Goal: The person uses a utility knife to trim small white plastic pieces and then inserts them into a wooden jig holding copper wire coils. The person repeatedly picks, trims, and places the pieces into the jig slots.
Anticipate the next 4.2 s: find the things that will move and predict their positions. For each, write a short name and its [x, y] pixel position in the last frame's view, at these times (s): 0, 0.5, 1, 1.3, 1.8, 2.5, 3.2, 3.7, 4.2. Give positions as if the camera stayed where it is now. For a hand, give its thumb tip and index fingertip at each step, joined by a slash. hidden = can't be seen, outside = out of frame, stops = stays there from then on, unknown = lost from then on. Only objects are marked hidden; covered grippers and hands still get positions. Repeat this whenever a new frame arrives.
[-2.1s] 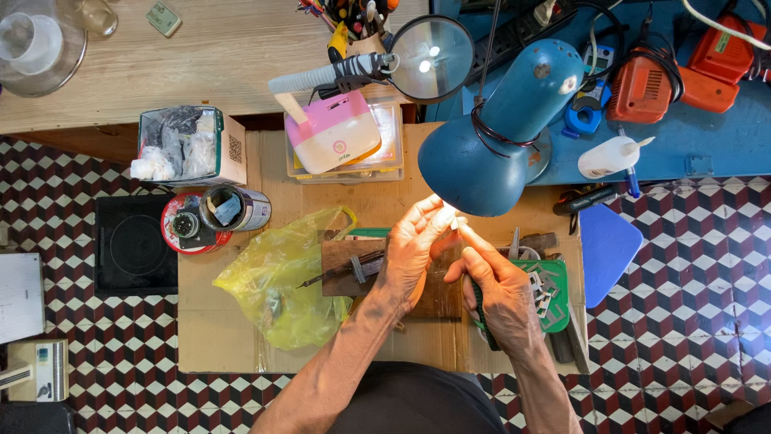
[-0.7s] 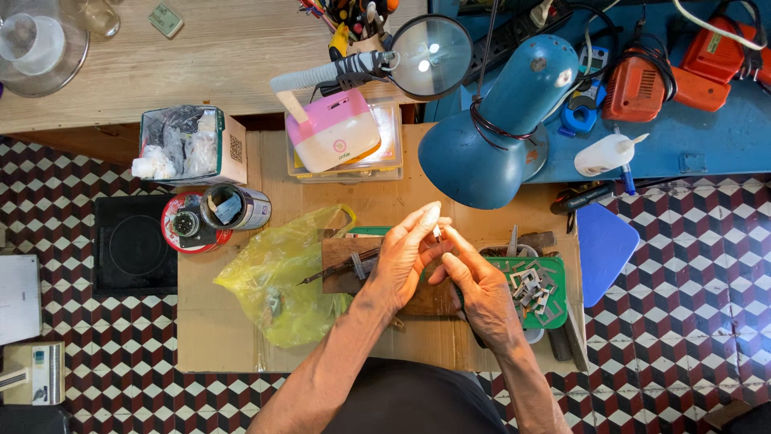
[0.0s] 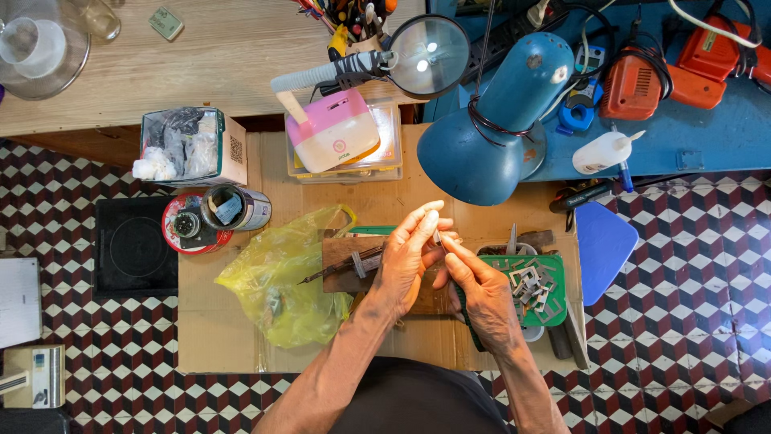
green-handled utility knife: [466, 311] [469, 314] hidden hidden hidden [467, 334] [482, 306] stops
small metal frame piece: [437, 236] [439, 234] [391, 254] [379, 265] [395, 260] [438, 235] [474, 220] [467, 217] [465, 216]
left hand: [430, 217]/[441, 205] [426, 219]/[439, 207] [377, 242]/[393, 228] [364, 255]/[379, 239] [381, 250]/[395, 241] [425, 229]/[437, 205] [466, 220]/[474, 206] [465, 220]/[468, 201] [465, 220]/[467, 206]
right hand: [452, 261]/[441, 238] [460, 260]/[447, 237] [435, 282]/[438, 265] [429, 291]/[435, 276] [438, 325]/[440, 320] [459, 273]/[446, 243] [473, 234]/[469, 230] [473, 231]/[465, 224] [470, 233]/[465, 225]

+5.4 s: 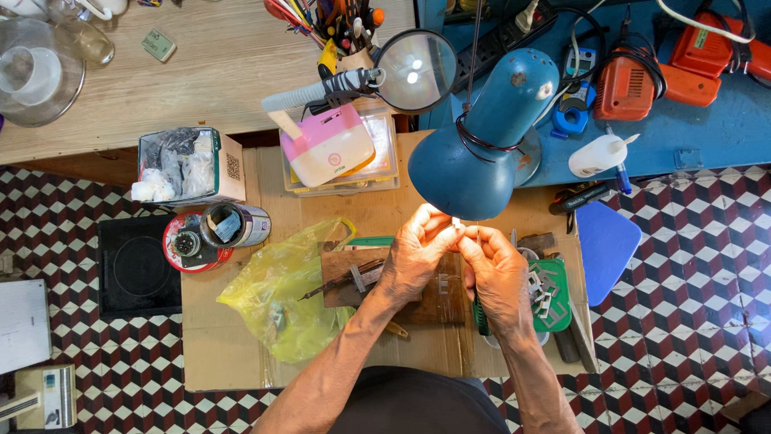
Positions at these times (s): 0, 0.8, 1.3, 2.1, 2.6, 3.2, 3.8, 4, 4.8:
small metal frame piece: [458, 224] [449, 220] [449, 219] [443, 219] [441, 221] [442, 222] [442, 222] [441, 222] [449, 224]
left hand: [457, 229]/[459, 214] [449, 231]/[449, 215] [449, 234]/[449, 214] [442, 235]/[437, 215] [443, 233]/[437, 211] [442, 233]/[436, 207] [442, 235]/[437, 207] [442, 235]/[437, 207] [446, 233]/[443, 193]
right hand: [465, 242]/[459, 233] [470, 258]/[457, 226] [470, 256]/[459, 224] [468, 253]/[453, 225] [466, 255]/[453, 224] [464, 255]/[453, 224] [465, 255]/[452, 226] [466, 256]/[453, 226] [472, 255]/[458, 226]

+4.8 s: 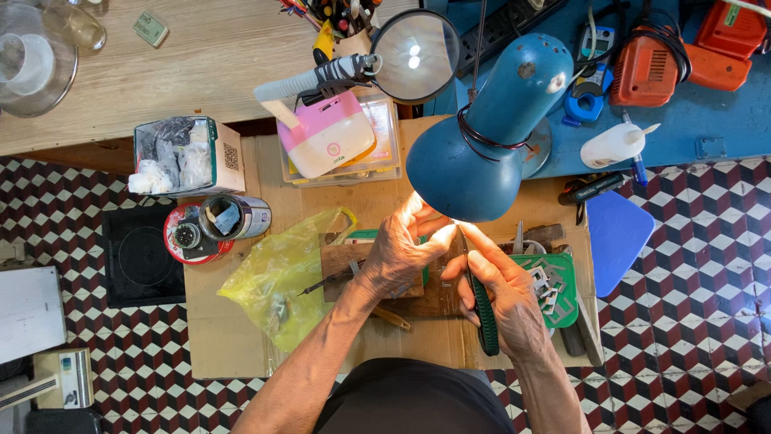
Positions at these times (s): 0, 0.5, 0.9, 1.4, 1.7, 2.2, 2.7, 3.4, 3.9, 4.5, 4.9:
left hand: [452, 232]/[449, 188] [453, 229]/[452, 188] [452, 229]/[454, 191] [453, 229]/[454, 194] [453, 228]/[454, 193] [440, 216]/[446, 210] [442, 217]/[449, 207] [442, 218]/[450, 205] [446, 218]/[455, 210] [448, 220]/[458, 209] [449, 221]/[462, 217]

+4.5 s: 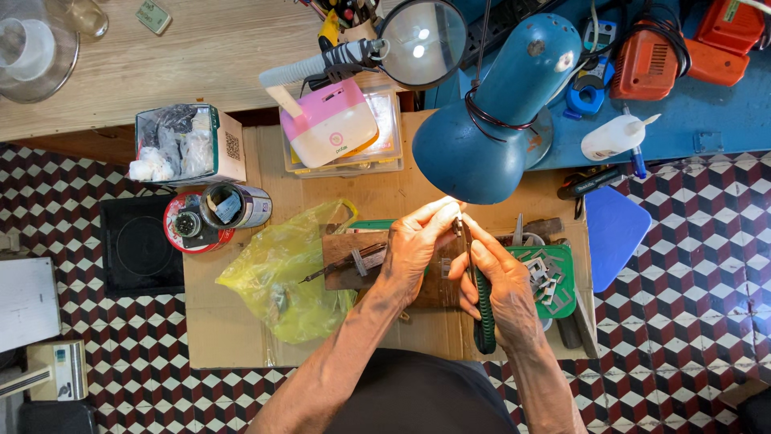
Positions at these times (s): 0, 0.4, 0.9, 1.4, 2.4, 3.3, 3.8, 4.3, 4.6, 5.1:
small metal frame piece: [458, 224] [462, 225] [465, 225] [465, 223] [465, 221] [461, 220] [459, 219] [461, 216] [464, 215] [449, 208]
left hand: [451, 210]/[461, 200] [451, 211]/[464, 208] [454, 214]/[466, 208] [456, 213]/[467, 202] [448, 210]/[466, 213] [450, 206]/[472, 201] [448, 204]/[467, 199] [449, 206]/[466, 205] [449, 216]/[462, 203] [434, 198]/[441, 197]
right hand: [480, 248]/[464, 221] [479, 247]/[466, 221] [486, 246]/[470, 219] [488, 249]/[470, 221] [483, 250]/[474, 220] [477, 250]/[465, 219] [476, 249]/[464, 218] [483, 230]/[465, 207] [491, 226]/[464, 210] [475, 233]/[461, 201]

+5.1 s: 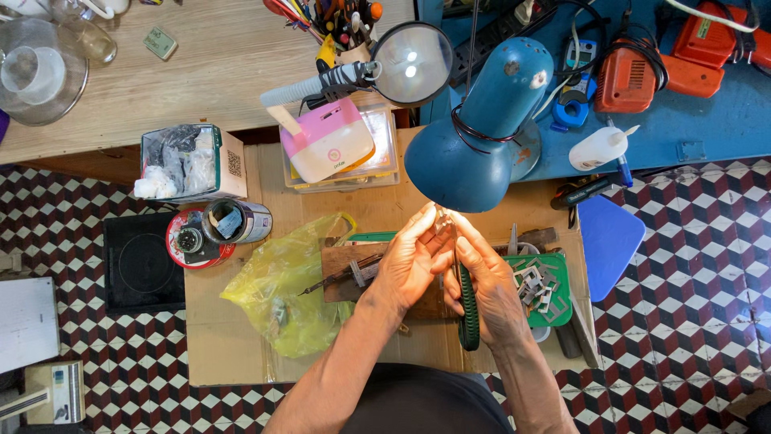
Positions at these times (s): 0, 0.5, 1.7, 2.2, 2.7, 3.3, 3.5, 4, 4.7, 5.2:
small metal frame piece: [442, 219] [454, 220] stops
left hand: [427, 210]/[434, 209] [436, 225]/[447, 216] [445, 216]/[448, 212] stops
right hand: [465, 242]/[452, 212] [473, 226]/[450, 220] stops

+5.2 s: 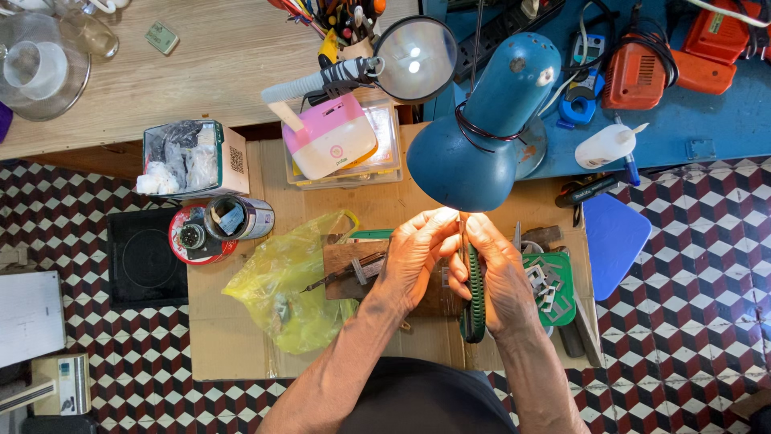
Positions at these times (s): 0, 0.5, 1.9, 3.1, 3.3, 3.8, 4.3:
small metal frame piece: [460, 221] [461, 221] [454, 215] [451, 223] [451, 219] [453, 225] [455, 235]
left hand: [444, 212]/[455, 216] [444, 213]/[454, 217] [425, 209]/[432, 202] [443, 204]/[454, 206] [445, 202]/[456, 206] [448, 205]/[463, 218] [452, 218]/[462, 216]
right hand: [477, 223]/[453, 217] [475, 222]/[452, 219] [477, 237]/[459, 212] [463, 249]/[455, 224] [466, 243]/[454, 220] [463, 246]/[453, 226] [457, 251]/[450, 221]

